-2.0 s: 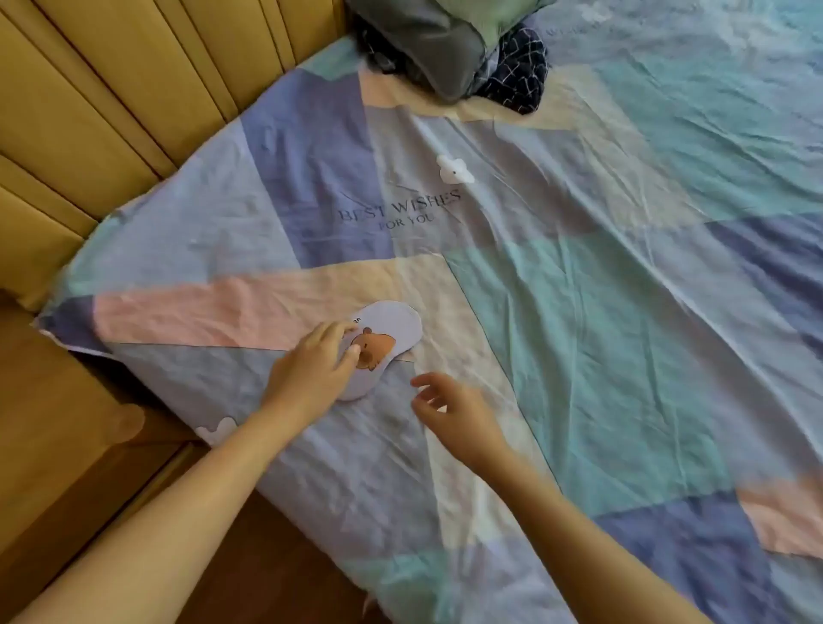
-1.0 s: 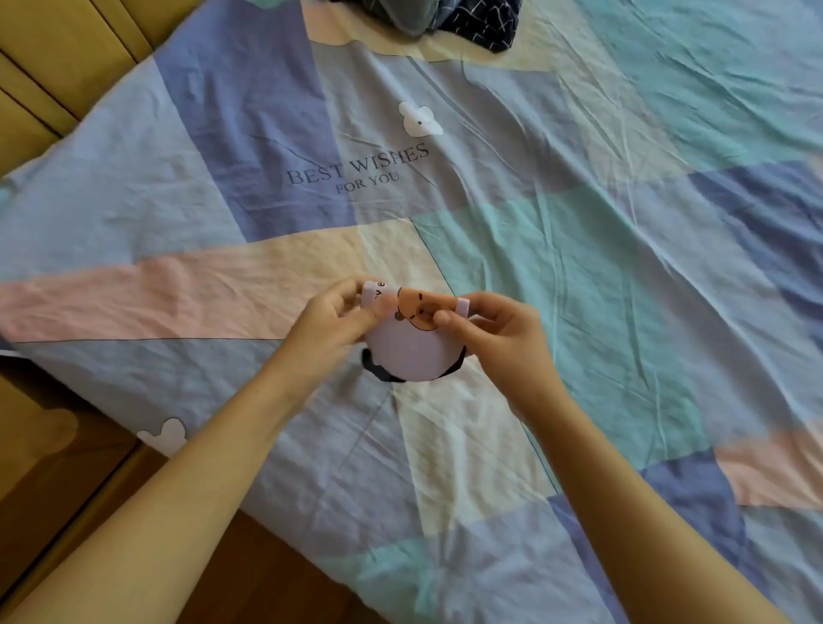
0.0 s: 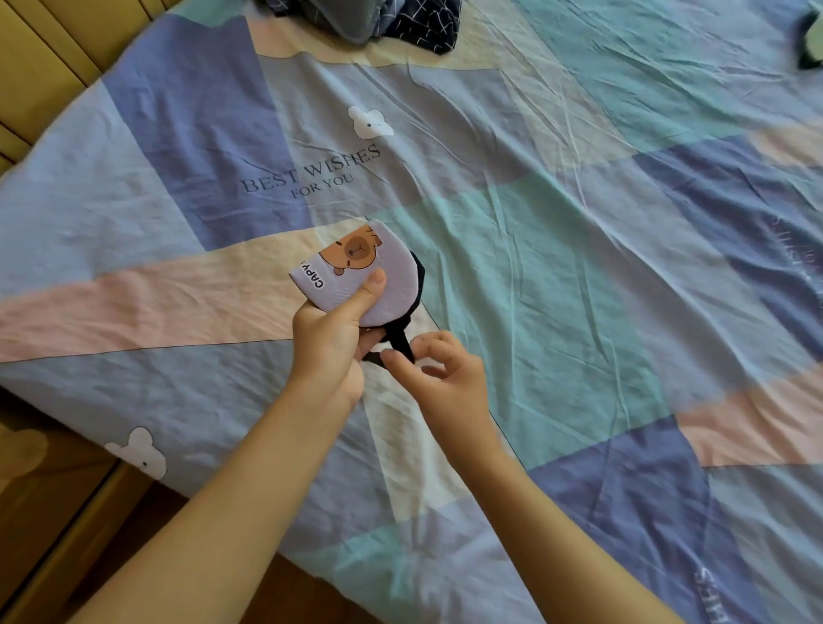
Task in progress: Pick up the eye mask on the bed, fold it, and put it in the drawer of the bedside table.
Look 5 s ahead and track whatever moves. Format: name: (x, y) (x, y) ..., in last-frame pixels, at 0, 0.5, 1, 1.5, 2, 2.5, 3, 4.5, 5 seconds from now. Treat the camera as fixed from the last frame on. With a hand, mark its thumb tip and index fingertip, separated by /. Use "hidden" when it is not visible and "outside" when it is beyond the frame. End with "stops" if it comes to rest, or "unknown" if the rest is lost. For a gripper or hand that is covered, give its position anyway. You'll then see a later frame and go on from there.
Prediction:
pale lavender capybara eye mask: (360, 274) (360, 294) (371, 304) (433, 351) (454, 380) (429, 364) (341, 375) outside outside
wooden bedside table drawer: (45, 530) (45, 530) (45, 530) (45, 530) (45, 530) (45, 530) (45, 530) outside outside
left hand: (381, 271)/(368, 268) (376, 295)/(369, 285) (386, 302)/(384, 294) (452, 366)/(455, 331) (467, 328)/(489, 357) (412, 315)/(440, 324) (231, 370)/(255, 383) outside outside
right hand: (383, 351)/(397, 371) (466, 319)/(445, 306) (490, 355)/(487, 303) (441, 378)/(469, 300) (475, 387)/(462, 363) (428, 406)/(420, 359) (315, 426)/(298, 387) outside outside

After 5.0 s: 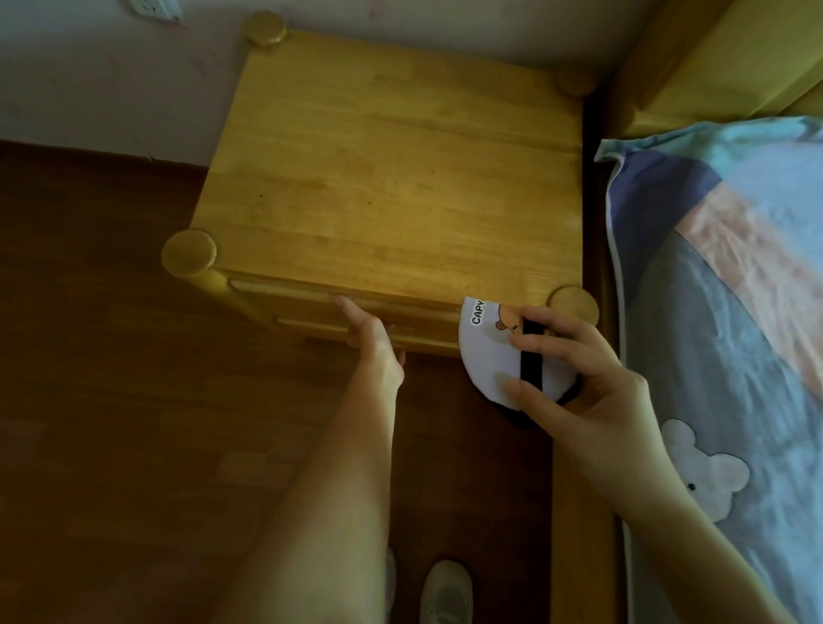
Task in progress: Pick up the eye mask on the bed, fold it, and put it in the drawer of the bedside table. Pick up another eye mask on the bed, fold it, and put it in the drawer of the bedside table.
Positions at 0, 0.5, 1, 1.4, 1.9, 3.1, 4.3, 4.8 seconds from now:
pale lavender capybara eye mask: (514, 356) (500, 379) (443, 366) (428, 375) (424, 370) hidden hidden hidden
wooden bedside table drawer: (386, 324) (378, 345) (367, 365) (371, 362) (371, 362) (371, 362) hidden hidden
left hand: (340, 292)/(372, 320) (388, 351)/(377, 300) (398, 368)/(397, 331) (397, 375)/(400, 331) (393, 380)/(394, 341) unknown
right hand: (505, 385)/(508, 341) (496, 408)/(496, 366) (455, 369)/(442, 352) (449, 382)/(425, 369) (447, 364)/(430, 359) unknown

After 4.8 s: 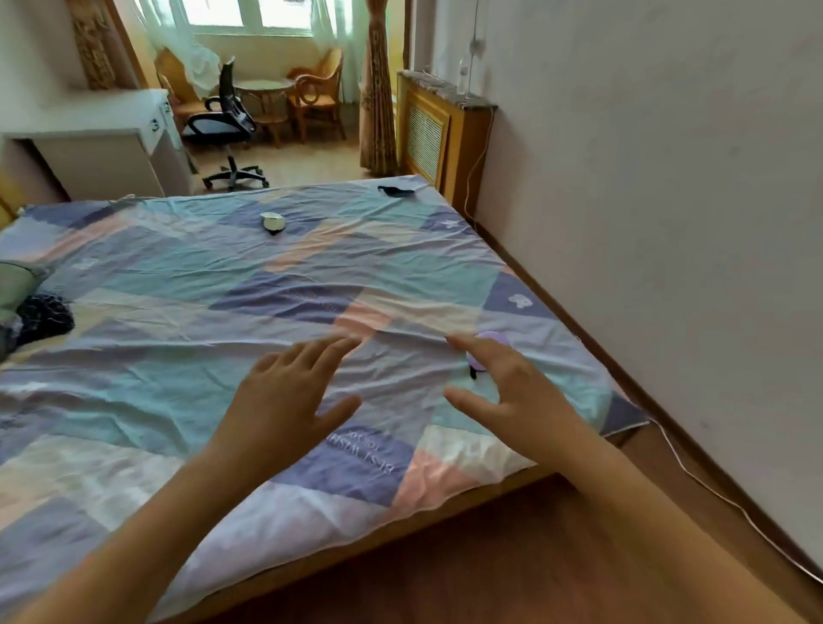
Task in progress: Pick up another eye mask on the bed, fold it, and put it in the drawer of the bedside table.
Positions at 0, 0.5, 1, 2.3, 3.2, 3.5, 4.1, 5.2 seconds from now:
bright purple eye mask: (489, 345) (489, 345) (489, 345) (499, 328) (487, 313) (471, 308) (466, 314) (495, 332)
left hand: (360, 398)/(353, 341) (502, 373)/(490, 340) (498, 337)/(494, 318) (490, 328)/(487, 318) (485, 313)/(481, 312) (468, 310)/(463, 309) (463, 318)/(456, 315) (497, 340)/(500, 333)
right hand: (444, 388)/(444, 330) (576, 372)/(574, 334) (540, 327)/(535, 311) (507, 327)/(506, 326) (497, 341)/(496, 332) (516, 328)/(519, 327) (497, 338)/(503, 354) (497, 337)/(492, 330)

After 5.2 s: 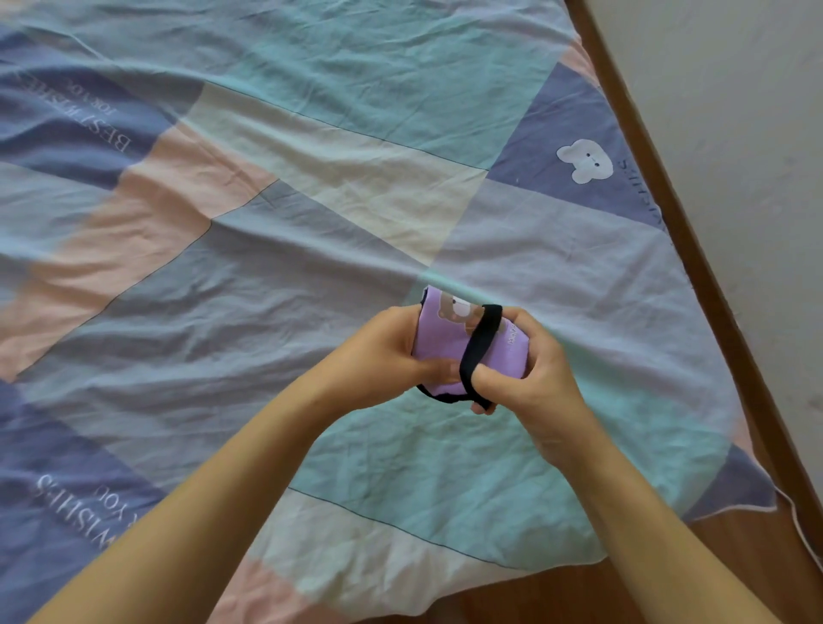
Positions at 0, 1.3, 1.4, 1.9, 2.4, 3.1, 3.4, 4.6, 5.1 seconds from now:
bright purple eye mask: (469, 346) (464, 317) (464, 307) (214, 288) outside hidden hidden outside outside
left hand: (472, 366)/(486, 342) (431, 283)/(440, 268) (395, 270)/(399, 244) (63, 363)/(1, 263) outside unknown
right hand: (467, 378)/(466, 323) (483, 326)/(467, 288) (483, 319)/(469, 275) (232, 300)/(187, 248) outside unknown

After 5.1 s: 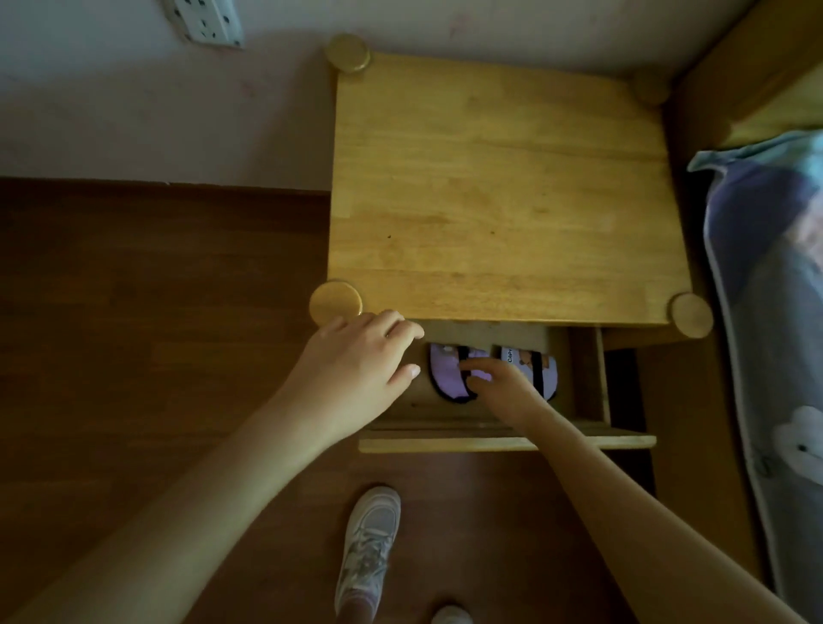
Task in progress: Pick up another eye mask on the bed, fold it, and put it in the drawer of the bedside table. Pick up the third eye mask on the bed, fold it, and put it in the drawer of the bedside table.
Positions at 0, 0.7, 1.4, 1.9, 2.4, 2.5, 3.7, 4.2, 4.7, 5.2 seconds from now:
bright purple eye mask: (460, 371) (498, 410) (498, 410) hidden hidden hidden hidden hidden hidden hidden
right hand: (472, 377)/(458, 362) outside unknown

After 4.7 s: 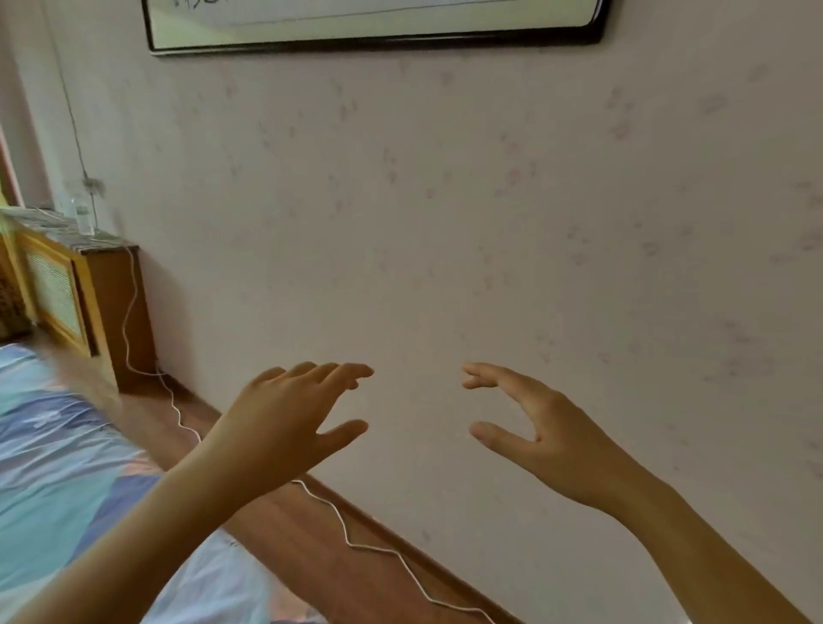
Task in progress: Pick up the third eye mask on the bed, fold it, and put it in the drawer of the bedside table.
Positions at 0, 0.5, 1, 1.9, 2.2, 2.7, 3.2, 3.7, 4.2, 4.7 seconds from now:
left hand: (374, 421)/(375, 361) (384, 310)/(378, 277) (341, 285)/(332, 262) (235, 261)/(220, 245) (211, 247)/(195, 233) (160, 242)/(144, 231) (102, 234)/(88, 225) (38, 248)/(18, 242) outside outside
right hand: (471, 423)/(462, 361) (434, 314)/(424, 283) (380, 282)/(366, 261) (257, 253)/(242, 239) (235, 242)/(221, 230) (184, 232)/(172, 221) (132, 225)/(117, 215) (65, 229)/(50, 220) outside outside

